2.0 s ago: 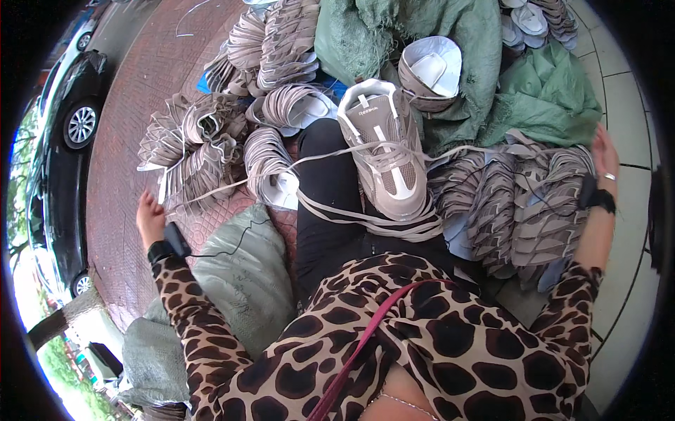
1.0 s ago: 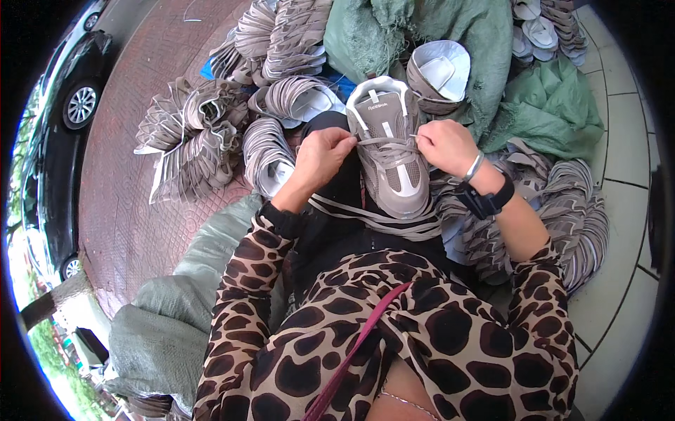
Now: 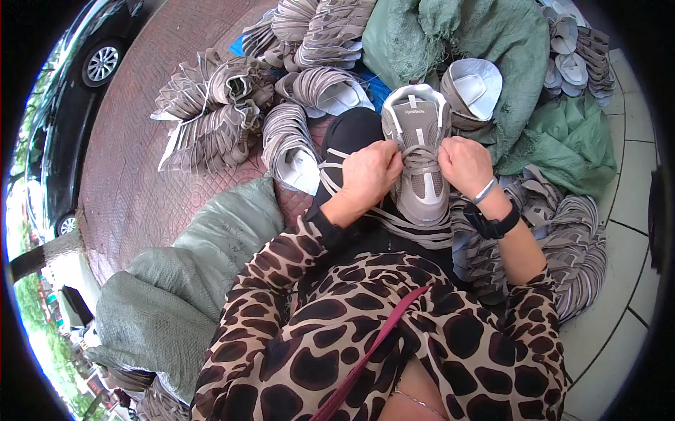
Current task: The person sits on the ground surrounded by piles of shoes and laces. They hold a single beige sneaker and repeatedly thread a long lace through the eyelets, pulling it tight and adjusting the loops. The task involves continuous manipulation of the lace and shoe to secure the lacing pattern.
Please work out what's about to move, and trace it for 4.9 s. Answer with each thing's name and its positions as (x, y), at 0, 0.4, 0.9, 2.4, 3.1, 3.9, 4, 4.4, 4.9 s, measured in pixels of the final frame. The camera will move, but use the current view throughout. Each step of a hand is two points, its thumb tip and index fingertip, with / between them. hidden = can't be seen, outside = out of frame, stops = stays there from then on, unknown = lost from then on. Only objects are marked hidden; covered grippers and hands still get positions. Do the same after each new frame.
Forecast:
beige sneaker: (419, 156) (418, 156) (423, 152) (417, 145) (425, 147) (426, 147) (426, 148) (426, 145) (436, 146)
long beige shoelace: (420, 159) (420, 160) (424, 150) (414, 159) (417, 156) (427, 152) (419, 156) (418, 156) (435, 147)
left hand: (400, 155)/(393, 156) (393, 155)/(397, 144) (408, 101)/(407, 102) (425, 217)/(448, 199) (418, 200)/(439, 186) (408, 167)/(411, 150) (414, 191)/(429, 168) (416, 188)/(431, 168) (369, 29)/(394, 59)
right hand: (441, 149)/(448, 153) (446, 147)/(443, 135) (426, 77)/(425, 77) outside outside outside outside outside (415, 30)/(428, 50)

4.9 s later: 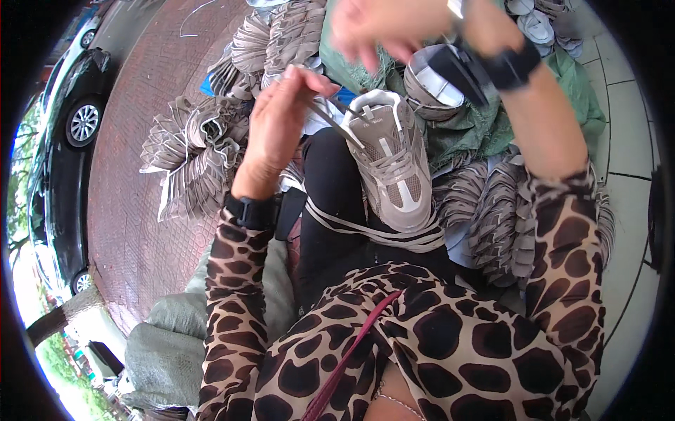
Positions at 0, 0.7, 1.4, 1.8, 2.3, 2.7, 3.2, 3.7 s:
left hand: (294, 63)/(328, 83) (161, 219)/(167, 205) (357, 171)/(350, 162) (348, 164)/(349, 156) (358, 168)/(356, 163) (354, 168)/(355, 165) (356, 169)/(351, 168) (358, 164)/(351, 166)
right hand: (336, 50)/(359, 63) (601, 129)/(601, 125) (424, 140)/(421, 141) (417, 144)/(421, 144) (411, 144)/(417, 147) stops

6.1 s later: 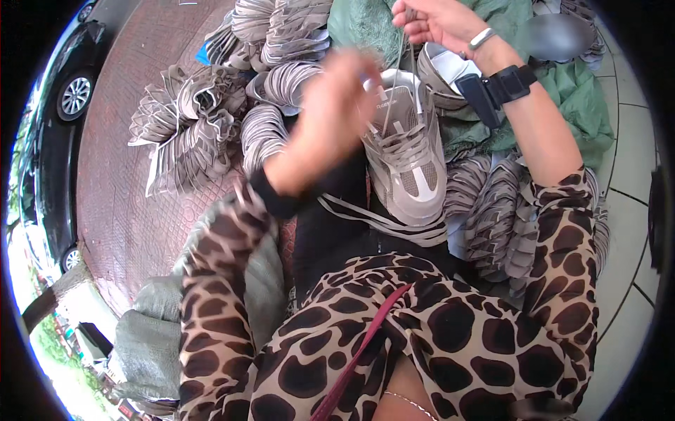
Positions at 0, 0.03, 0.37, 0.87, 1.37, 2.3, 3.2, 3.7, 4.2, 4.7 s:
left hand: (370, 71)/(364, 53) (382, 108)/(380, 88) (407, 201)/(420, 184) (387, 133)/(375, 132) (406, 137)/(398, 135) (370, 146)/(364, 137) (389, 135)/(397, 129) (378, 136)/(384, 135) (400, 141)/(396, 134) (395, 160)/(392, 154)
right hand: outside/(398, 8) outside/(397, 11) outside/(402, 14) (422, 57)/(416, 75) (423, 56)/(415, 72) outside/(418, 12) outside/(417, 9) (432, 2)/(416, 14) (437, 9)/(418, 21) (460, 47)/(437, 61)

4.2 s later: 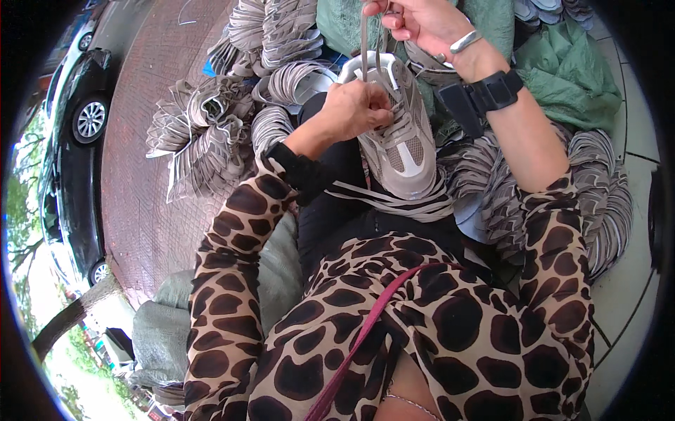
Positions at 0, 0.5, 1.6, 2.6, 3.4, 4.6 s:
beige sneaker: (394, 126) (387, 126) (389, 121) (381, 129) stops
long beige shoelace: (397, 123) (389, 126) (384, 111) (381, 126) (383, 135) (383, 131)
left hand: (386, 118)/(383, 113) (381, 137)/(377, 132) (391, 148)/(396, 114) (385, 19)/(393, 38) (364, 115)/(355, 115) (342, 114)/(352, 118)
right hand: outside (414, 12)/(398, 31) outside (399, 40)/(381, 55) (394, 107)/(380, 108) (402, 128)/(398, 122)

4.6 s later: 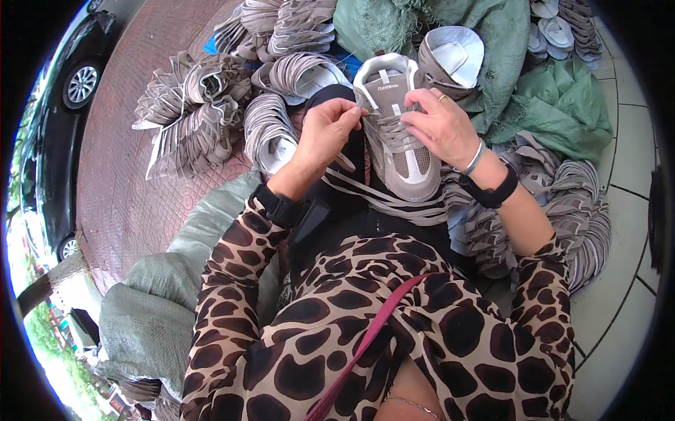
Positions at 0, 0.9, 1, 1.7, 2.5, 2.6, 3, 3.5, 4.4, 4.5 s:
left hand: (359, 107)/(366, 113) (400, 132)/(394, 126) (406, 131)/(399, 124) (400, 144)/(393, 139) (406, 168)/(417, 146) (406, 165)/(416, 146) (401, 151)/(406, 139) (357, 124)/(361, 114) (350, 113)/(349, 113) (350, 106)/(346, 102)
right hand: (414, 131)/(412, 124) (414, 121)/(415, 118) (426, 112)/(419, 109) (431, 116)/(429, 108) (414, 119)/(416, 118) (413, 123)/(417, 122) (406, 127)/(408, 124) (380, 104)/(383, 103) (423, 118)/(408, 103) (420, 113)/(410, 104)

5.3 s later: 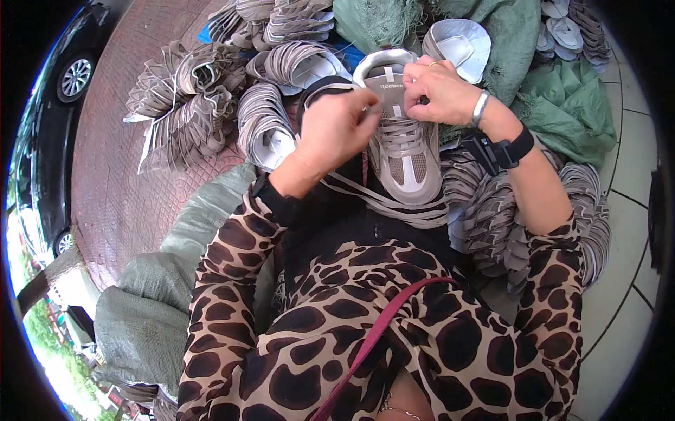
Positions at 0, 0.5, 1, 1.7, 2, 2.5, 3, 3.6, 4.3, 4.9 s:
left hand: (376, 111)/(373, 103) (366, 122)/(365, 120) (380, 115)/(371, 130) (366, 122)/(367, 130) (370, 121)/(375, 128) (357, 110)/(368, 127) (390, 112)/(385, 120) (385, 108)/(380, 104) (375, 114)/(372, 109) (388, 112)/(378, 109)
right hand: (415, 113)/(418, 110) (416, 113)/(418, 111) (403, 117)/(406, 114) (374, 105)/(385, 100) (383, 102)/(393, 99) (387, 66)/(392, 63) (407, 96)/(393, 92) (411, 127)/(403, 110) (409, 108)/(399, 108) (411, 117)/(402, 111)

